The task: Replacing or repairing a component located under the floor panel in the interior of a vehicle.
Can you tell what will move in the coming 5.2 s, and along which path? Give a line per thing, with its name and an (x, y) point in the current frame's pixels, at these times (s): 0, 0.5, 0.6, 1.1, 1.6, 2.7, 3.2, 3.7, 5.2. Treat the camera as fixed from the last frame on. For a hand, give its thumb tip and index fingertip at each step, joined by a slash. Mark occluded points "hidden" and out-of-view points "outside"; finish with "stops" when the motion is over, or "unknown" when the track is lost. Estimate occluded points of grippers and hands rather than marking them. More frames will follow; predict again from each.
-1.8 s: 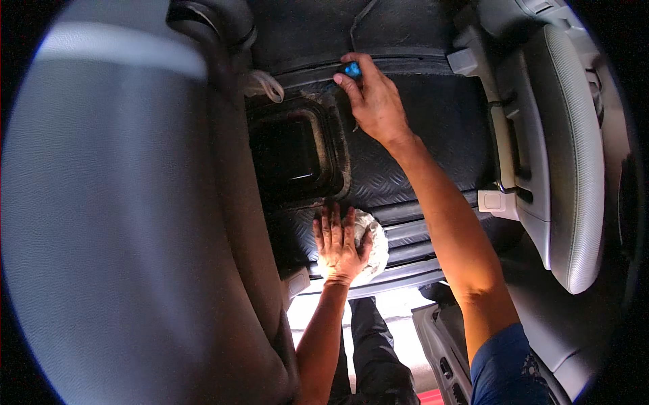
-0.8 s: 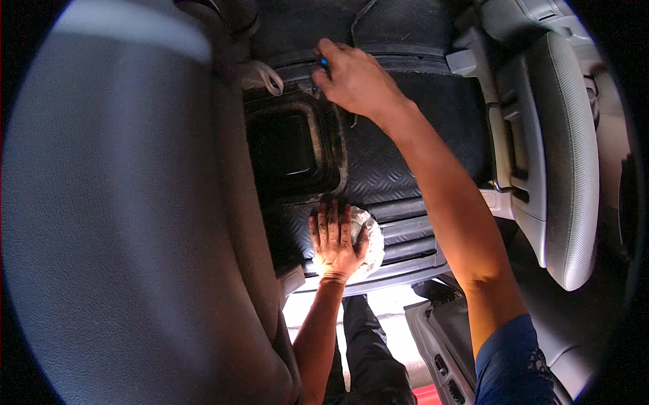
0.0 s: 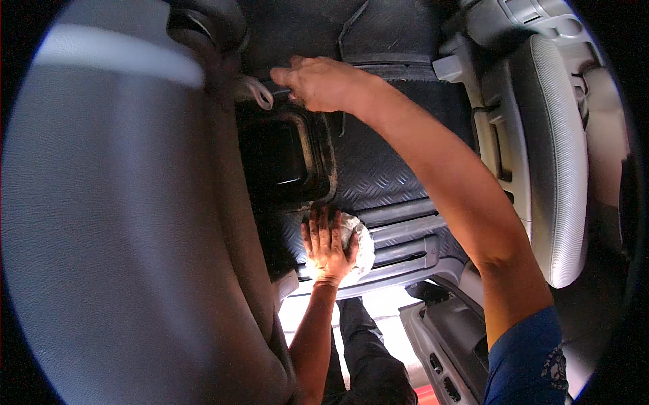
left hand: (353, 234)/(337, 212) (353, 235)/(336, 212) (354, 235)/(337, 212) (353, 234)/(336, 211) (352, 235)/(335, 212) (351, 236)/(335, 213) (350, 235)/(333, 212) (347, 236)/(332, 214) (299, 99)/(304, 75)
right hand: (290, 93)/(280, 80) (294, 85)/(297, 62) (295, 84)/(296, 61) (297, 88)/(279, 76) (296, 86)/(282, 65) (298, 90)/(285, 68) (294, 84)/(286, 64) (300, 92)/(284, 77) outside

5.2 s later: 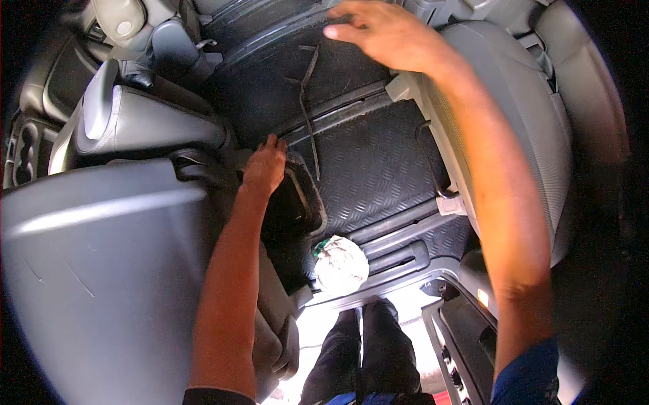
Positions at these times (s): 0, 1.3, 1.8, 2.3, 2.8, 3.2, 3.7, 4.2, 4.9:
blue-handled screwdriver: hidden (284, 150) (278, 154) (281, 154) (274, 151) (277, 148) (329, 153) (388, 162) (388, 162)
left hand: (280, 164)/(279, 144) (283, 153)/(271, 137) (270, 162)/(255, 153) (280, 154)/(264, 150) (268, 162)/(255, 147) (270, 146)/(254, 153) (284, 151)/(275, 163) (329, 172)/(323, 172) (285, 167)/(280, 172)
right hand: (329, 34)/(334, 15) (340, 54)/(346, 54) (343, 58)/(349, 56) (339, 53)/(343, 55) (338, 52)/(342, 57) (339, 50)/(342, 57) (346, 49)/(348, 55) (355, 53)/(356, 57) (345, 50)/(349, 57)

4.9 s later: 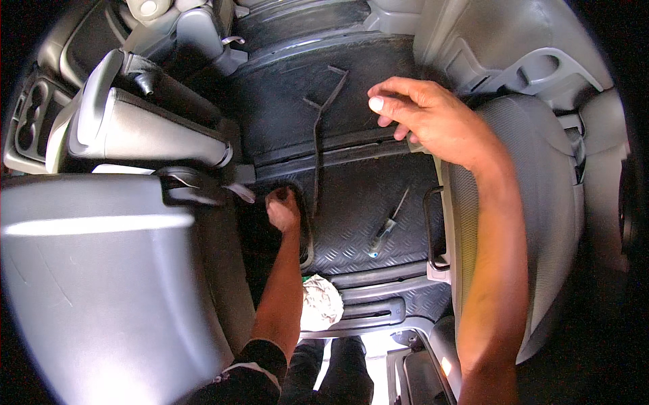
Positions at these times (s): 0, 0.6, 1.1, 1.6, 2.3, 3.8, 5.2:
blue-handled screwdriver: (386, 230) (386, 230) (372, 247) (297, 293) (286, 281) (286, 280) (299, 274)
left hand: (287, 189)/(281, 192) (344, 175)/(337, 169) (373, 266)/(365, 246) (313, 297)/(301, 282) (297, 285)/(286, 272) (294, 285)/(284, 272) (296, 274)/(290, 267)

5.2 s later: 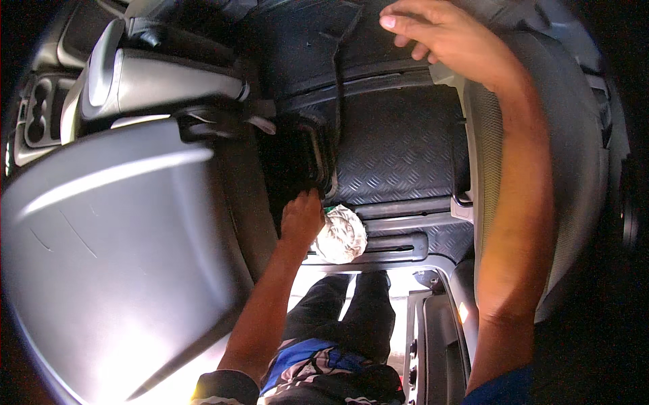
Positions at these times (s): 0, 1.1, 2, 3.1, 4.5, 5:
blue-handled screwdriver: (319, 200) (311, 202) (312, 198) (308, 202) (312, 194) (305, 197)
left hand: (318, 204)/(312, 197) (307, 204)/(295, 195) (316, 201)/(304, 188) (310, 193)/(298, 183) (312, 198)/(307, 186) (304, 201)/(294, 195)
right hand: (388, 19)/(397, 29) (380, 20)/(380, 21) (382, 22)/(387, 26) (378, 20)/(385, 24) stops

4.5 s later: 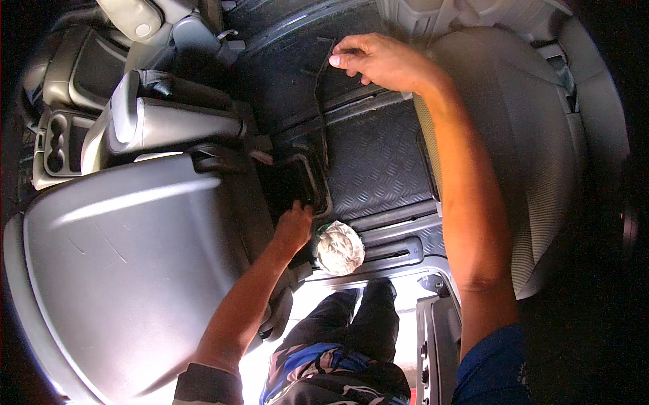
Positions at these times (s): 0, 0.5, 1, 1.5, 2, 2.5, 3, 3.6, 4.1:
blue-handled screwdriver: (310, 214) (305, 218) (310, 219) (306, 215) (298, 217) (279, 199) (298, 125) (359, 157) (407, 190)
left hand: (310, 218)/(305, 207) (305, 221)/(295, 217) (314, 215)/(304, 214) (313, 211)/(302, 216) (305, 214)/(295, 219) (288, 193)/(283, 199) (300, 126)/(289, 126) (365, 172)/(352, 161) (412, 209)/(392, 190)
right hand: (328, 58)/(338, 56) (328, 62)/(340, 59) (330, 61)/(342, 62) (332, 62)/(343, 62) (332, 63)/(343, 59) (335, 59)/(346, 58) (340, 68)/(345, 58) (337, 63)/(347, 61) (343, 65)/(353, 61)

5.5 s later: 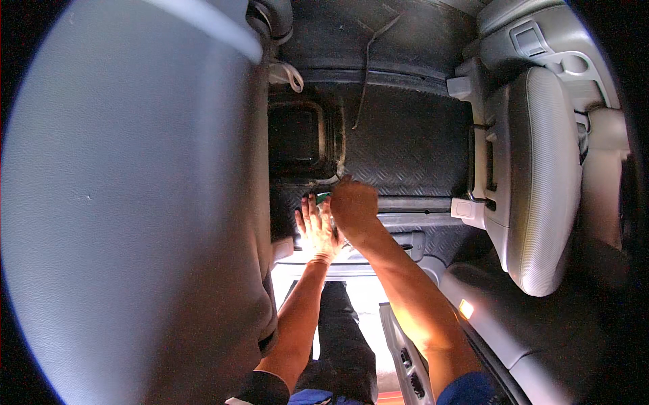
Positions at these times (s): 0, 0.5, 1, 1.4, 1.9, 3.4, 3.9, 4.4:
blue-handled screwdriver: (345, 180) (344, 177) (355, 189) (348, 186) (341, 187) (349, 180) (341, 179) (351, 182)
left hand: (344, 221)/(325, 196) (345, 219)/(327, 197) (342, 219)/(326, 196) (340, 219)/(322, 197) (337, 193)/(327, 180) (355, 201)/(341, 175) unknown
right hand: (337, 194)/(345, 185) (344, 195)/(348, 193) (359, 194)/(361, 180) (351, 200)/(354, 182) (344, 201)/(347, 187) (350, 188)/(358, 181) (330, 190)/(343, 183) (352, 191)/(360, 180)

